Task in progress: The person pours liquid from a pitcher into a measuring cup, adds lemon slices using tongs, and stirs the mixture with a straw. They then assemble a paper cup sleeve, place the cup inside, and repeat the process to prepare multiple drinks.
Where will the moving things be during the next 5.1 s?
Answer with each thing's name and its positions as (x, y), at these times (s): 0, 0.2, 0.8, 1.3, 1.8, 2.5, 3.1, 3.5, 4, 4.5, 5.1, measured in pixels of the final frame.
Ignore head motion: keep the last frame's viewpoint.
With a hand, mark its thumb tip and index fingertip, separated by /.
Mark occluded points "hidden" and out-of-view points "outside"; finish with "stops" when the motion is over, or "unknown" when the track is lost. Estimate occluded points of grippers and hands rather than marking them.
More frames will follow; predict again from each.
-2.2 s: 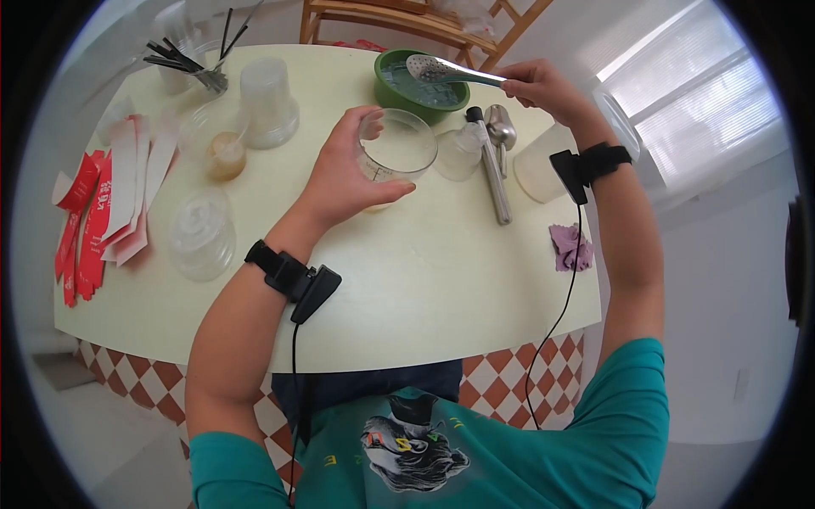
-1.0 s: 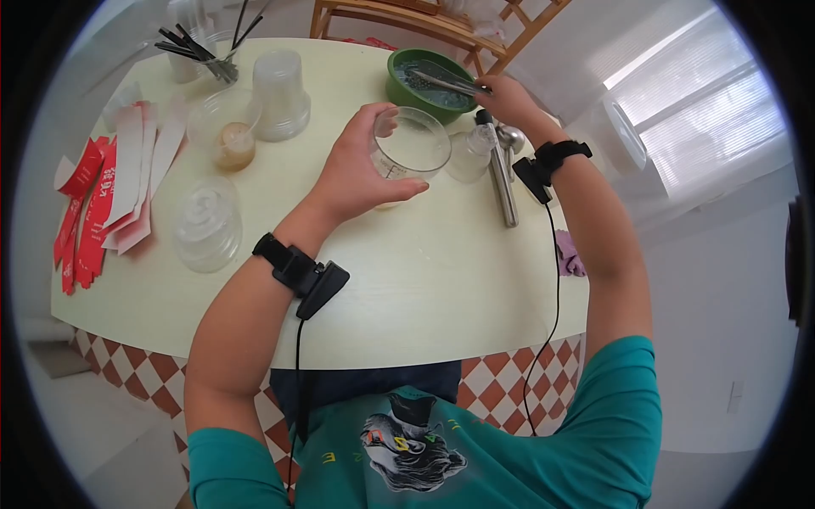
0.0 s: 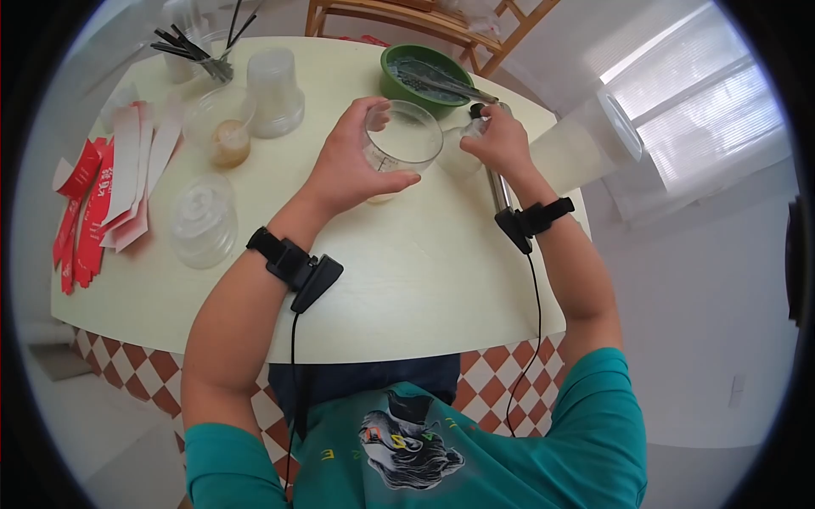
clear measuring shaker cup: (397, 148) (397, 148) (397, 147) (396, 147) (399, 148) (404, 145) (412, 130) (451, 121) (437, 133) (418, 137) (458, 140)
clear domed shaker lid: (462, 150) (462, 151) (435, 107) (407, 111) (427, 110) (430, 113) (464, 80) (514, 74) (482, 84) (445, 94) (490, 102)
left hand: (412, 177)/(388, 106) (412, 176)/(387, 106) (412, 175)/(390, 108) (417, 180)/(389, 106) (417, 185)/(392, 107) (417, 191)/(390, 102) (395, 165)/(357, 88) (359, 115)/(351, 94) (354, 111)/(353, 99) (361, 113)/(360, 109) (376, 132)/(367, 123)
right hand: (467, 143)/(484, 114) (469, 145)/(485, 119) (462, 92)/(472, 52) (429, 116)/(417, 65) (422, 116)/(441, 62) (400, 171)/(427, 56) (435, 115)/(490, 47) (480, 108)/(541, 40) (453, 128)/(508, 39) (422, 138)/(461, 53) (481, 138)/(506, 68)

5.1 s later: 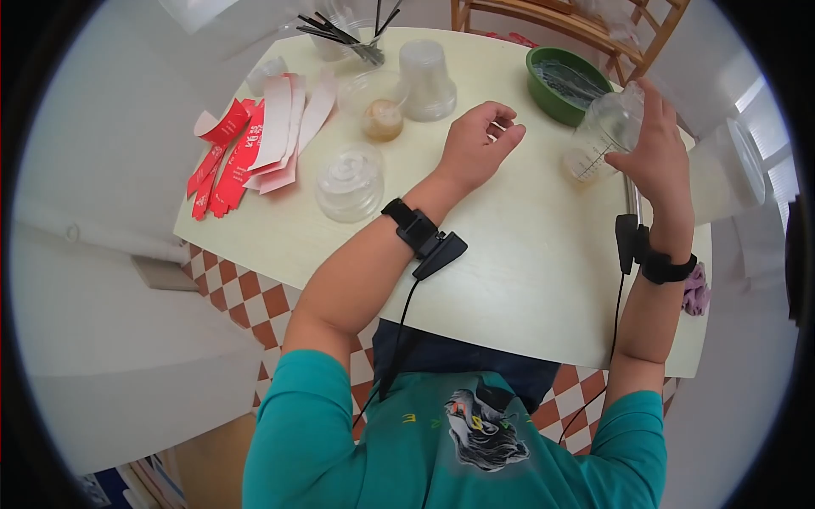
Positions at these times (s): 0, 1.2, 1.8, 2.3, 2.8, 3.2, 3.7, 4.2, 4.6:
clear measuring shaker cup: (596, 149) (615, 163) (618, 158) (626, 156) (634, 155) (634, 155) (634, 155) (634, 155) (615, 157)
clear domed shaker lid: (627, 115) (633, 123) (635, 121) (657, 126) (657, 126) (657, 126) (657, 126) (657, 126) (650, 128)
clear plastic cup: (424, 73) (429, 59) (429, 21) (495, 62) (528, 119) (526, 132) stops
left hand: (521, 130)/(513, 121) (444, 45)/(413, 12) (444, 13)/outside (451, 53)/(484, 55) (489, 107)/(501, 106) (503, 116)/(504, 116) (492, 104)/(486, 100) (462, 95)/(460, 96) (475, 98)/(472, 102)
right hand: (618, 151)/(639, 80) (630, 155)/(646, 78) (637, 148)/(634, 101) (597, 148)/(603, 111) (571, 139)/(573, 142) (570, 156)/(566, 155) (559, 165)/(570, 153) (604, 136)/(618, 138) (628, 148)/(672, 85)

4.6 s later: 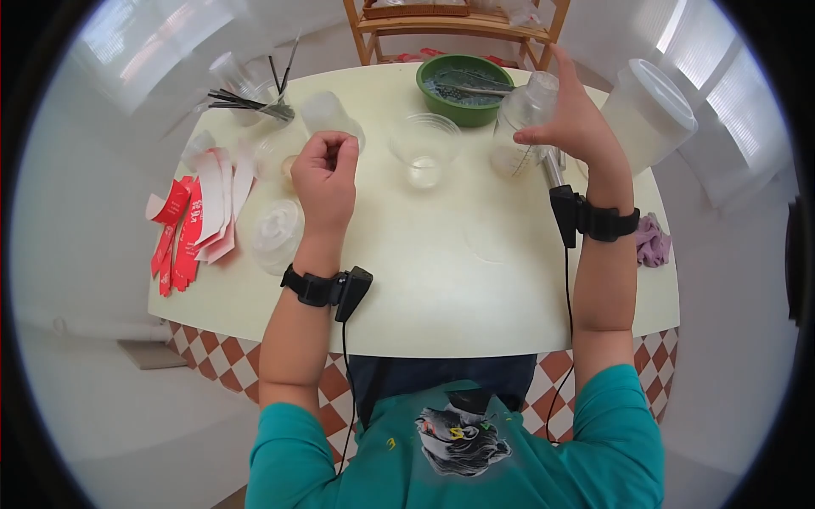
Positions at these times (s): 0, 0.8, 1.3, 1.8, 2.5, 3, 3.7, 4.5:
clear measuring shaker cup: (516, 143) (512, 139) (422, 191) (424, 209) (426, 194) (362, 133) (385, 116) (422, 89)
clear domed shaker lid: (536, 102) (539, 83) (440, 141) (437, 145) (478, 104) (521, 87) (539, 79) (535, 81)
left hand: (351, 137)/(351, 141) (392, 172)/(375, 148) (443, 241)/(414, 143) (431, 245)/(418, 138) (430, 243)/(411, 138) (387, 171)/(349, 90) (384, 149)/(425, 94) (440, 130)/(477, 127)
right hand: (519, 130)/(551, 49) (518, 136)/(553, 37) (419, 228)/(463, 62) (425, 221)/(458, 66) (469, 162)/(507, 52) (555, 77)/(538, 68) (575, 73)/(544, 59) (569, 75)/(542, 60)

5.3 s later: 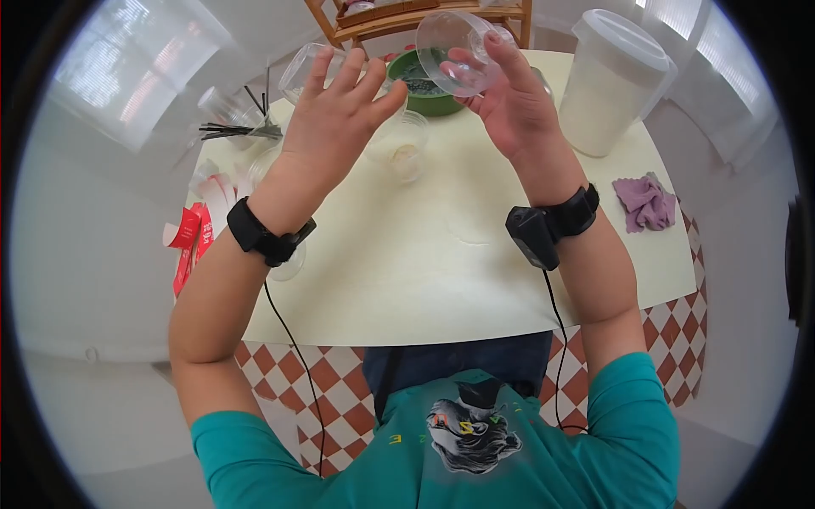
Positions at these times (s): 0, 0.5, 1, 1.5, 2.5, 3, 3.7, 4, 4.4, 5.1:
clear measuring shaker cup: (334, 79) (389, 103) (427, 125) (438, 140) (487, 108) (496, 106) (502, 107) stops
clear domed shaker lid: (461, 52) (453, 53) (435, 70) (440, 82) (483, 68) (496, 66) stops
clear plastic cup lid: (275, 242) (275, 242) (275, 242) (275, 242) (275, 242) (275, 242) (278, 237) (281, 234) (270, 232) (400, 130)
left hand: (356, 107)/(391, 87) (402, 139)/(352, 62) (428, 160)/(391, 80) (426, 180)/(406, 92) (390, 129)/(340, 71) (257, 148)/(241, 137) (297, 244)/(264, 216) (300, 238)/(267, 212) (290, 238)/(254, 209) (425, 161)/(397, 106)
right hand: (490, 37)/(474, 33) (442, 69)/(475, 22) (418, 129)/outside (423, 161)/(418, 12) (461, 99)/(476, 30) (474, 92)/(495, 23) (443, 83)/(477, 12) (432, 94)/(458, 20) (424, 104)/(446, 28) (430, 82)/(462, 21)

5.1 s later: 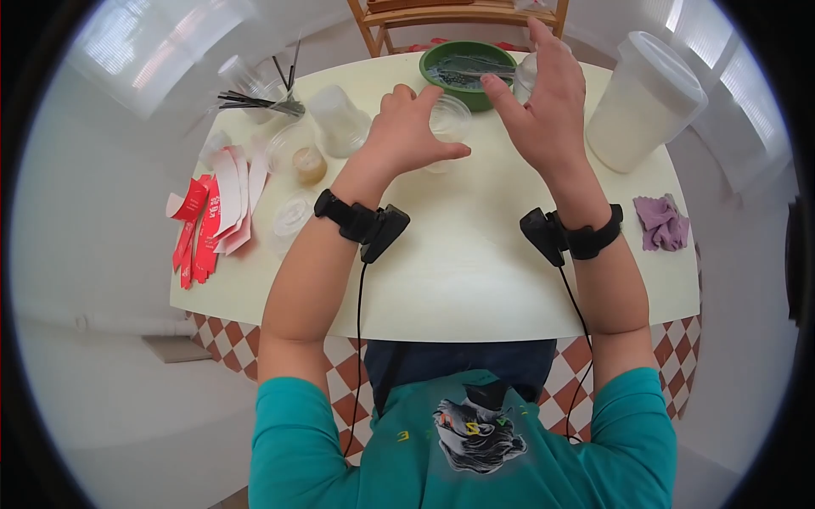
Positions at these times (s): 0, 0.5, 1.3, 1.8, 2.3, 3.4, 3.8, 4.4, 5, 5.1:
black straw: hidden hidden hidden (283, 73) (323, 32) (427, 96) (429, 100) stops
left hand: (461, 154)/(437, 95) (462, 154)/(437, 100) (314, 61)/(304, 49) (288, 64)/(285, 61) (304, 5)/(296, 9) (416, 62)/(399, 62) (421, 64)/(399, 63) (433, 79)/(414, 64) (226, 212)/(220, 206) (223, 228)/(220, 219)
right hand: (488, 76)/(528, 21) (464, 112)/(465, 81) (440, 147)/(443, 107) (443, 141)/(451, 100) (446, 134)/(457, 92) (463, 115)/(464, 83) (460, 117)/(464, 83) (455, 124)/(460, 86) (451, 121)/(459, 77) (447, 127)/(454, 83)

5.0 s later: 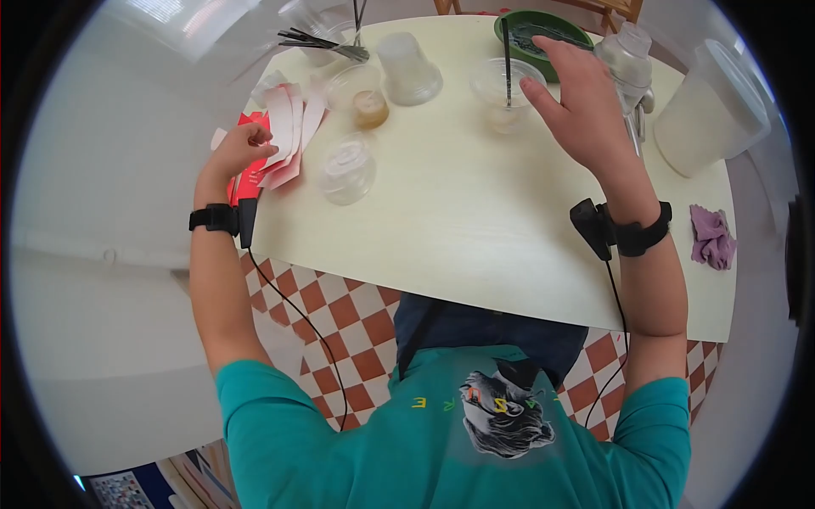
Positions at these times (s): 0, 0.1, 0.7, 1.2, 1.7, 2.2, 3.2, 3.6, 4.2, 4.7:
red paper cup sleeve: (239, 131) (234, 134) (241, 104) outside (615, 51) (581, 58) (546, 72) (568, 61) (559, 69) (550, 76)
left hand: (274, 149)/(268, 143) (269, 165)/(266, 155) (202, 107)/(202, 106) (315, 14)/outside outside (522, 14)/(520, 12) (526, 46)/(544, 36) (533, 43)/(538, 49) (540, 52)/(537, 64) (538, 53)/(536, 69)
right hand: (527, 81)/(540, 39) (522, 86)/(533, 44) (522, 88)/(530, 46) (626, 26)/(554, 14) (678, 40)/(648, 14) (751, 94)/outside (545, 78)/(561, 65) (581, 55)/(584, 47) (566, 66)/(573, 59) (551, 79)/(557, 75)

